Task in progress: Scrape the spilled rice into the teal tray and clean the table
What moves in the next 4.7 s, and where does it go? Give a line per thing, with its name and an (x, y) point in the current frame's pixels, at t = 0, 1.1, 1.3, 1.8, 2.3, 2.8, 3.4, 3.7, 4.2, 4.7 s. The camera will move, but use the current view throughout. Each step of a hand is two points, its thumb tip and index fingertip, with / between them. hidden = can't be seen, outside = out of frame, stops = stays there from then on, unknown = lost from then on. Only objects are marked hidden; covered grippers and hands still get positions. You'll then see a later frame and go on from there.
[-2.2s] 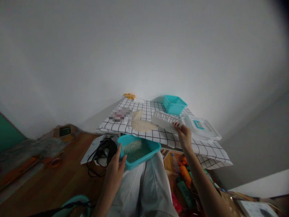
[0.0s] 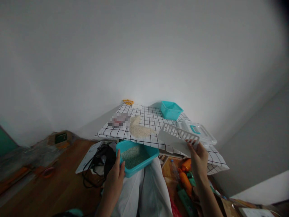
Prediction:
white slotted plastic divider: (177, 138) (167, 139) (161, 142) (174, 133) (165, 138) (170, 130) (165, 134) (163, 136) (173, 134) (167, 132)
right hand: (188, 143)/(187, 142) (178, 145)/(176, 145) (174, 146)/(172, 147) (181, 138)/(181, 138) (175, 144)/(174, 145) (179, 135)/(179, 136) (175, 140)/(174, 140) (173, 142)/(173, 142) (183, 140)/(183, 139) (176, 138)/(175, 139)

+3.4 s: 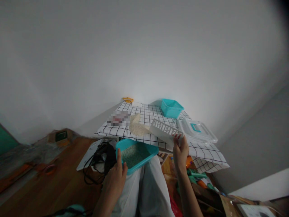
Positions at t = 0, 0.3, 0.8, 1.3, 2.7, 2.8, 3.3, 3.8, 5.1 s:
white slotted plastic divider: (165, 132) (163, 135) (174, 132) (167, 130) (166, 129) (166, 130) (162, 133) (173, 129) (162, 137)
right hand: (175, 138)/(175, 139) (173, 140)/(173, 140) (183, 138)/(183, 138) (176, 136)/(175, 137) (175, 134)/(174, 132) (174, 134)/(174, 133) (172, 138)/(172, 138) (182, 134)/(181, 132) (173, 140)/(172, 139)

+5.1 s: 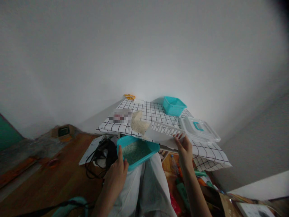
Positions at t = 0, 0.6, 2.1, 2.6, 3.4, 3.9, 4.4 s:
white slotted plastic divider: (164, 134) (169, 125) (167, 122) (165, 128) (169, 126) (166, 126) (163, 133)
right hand: (175, 137)/(174, 137) (178, 129)/(178, 127) (176, 127)/(175, 126) (174, 131)/(173, 129) (177, 130)/(177, 130) (175, 130)/(174, 130) (174, 136)/(174, 136)

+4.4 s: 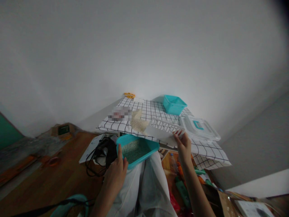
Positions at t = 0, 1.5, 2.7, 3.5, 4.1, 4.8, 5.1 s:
white slotted plastic divider: (163, 131) (161, 130) (162, 127) (166, 121) (163, 127) (166, 124) (162, 120)
right hand: (174, 135)/(174, 135) (173, 132)/(173, 132) (172, 129)/(171, 129) (175, 125)/(174, 123) (172, 129)/(172, 128) (175, 129)/(175, 129) (170, 123)/(170, 122)

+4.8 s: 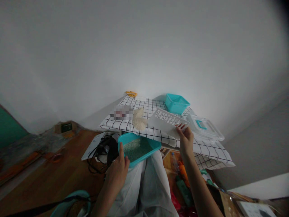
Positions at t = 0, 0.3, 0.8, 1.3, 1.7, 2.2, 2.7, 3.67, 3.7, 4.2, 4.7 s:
white slotted plastic divider: (168, 123) (164, 118) (164, 125) (164, 128) (163, 119) (163, 125) (163, 132) (160, 125) (160, 125) (162, 128) (162, 118)
right hand: (177, 128)/(177, 127) (172, 121)/(172, 121) (172, 127)/(172, 127) (175, 130)/(174, 129) (170, 122)/(170, 122) (172, 128)/(171, 128) (174, 133)/(174, 135) (171, 127)/(170, 127) (171, 127)/(170, 128) (172, 130)/(172, 130) (169, 121)/(169, 121)

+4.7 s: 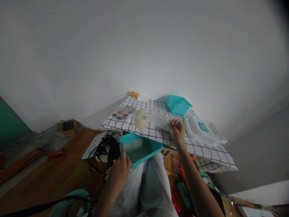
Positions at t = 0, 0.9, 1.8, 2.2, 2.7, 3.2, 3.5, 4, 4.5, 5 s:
white slotted plastic divider: (164, 119) (168, 126) (162, 127) (164, 130) (160, 119) (162, 124) (163, 129) (160, 118) (162, 125) (164, 118)
right hand: (171, 123)/(171, 122) (178, 129)/(178, 129) (172, 129)/(172, 129) (175, 133)/(175, 134) (168, 120)/(168, 120) (171, 127)/(171, 127) (173, 131)/(172, 131) (169, 121)/(169, 120) (171, 127)/(171, 127) (173, 122)/(172, 120)

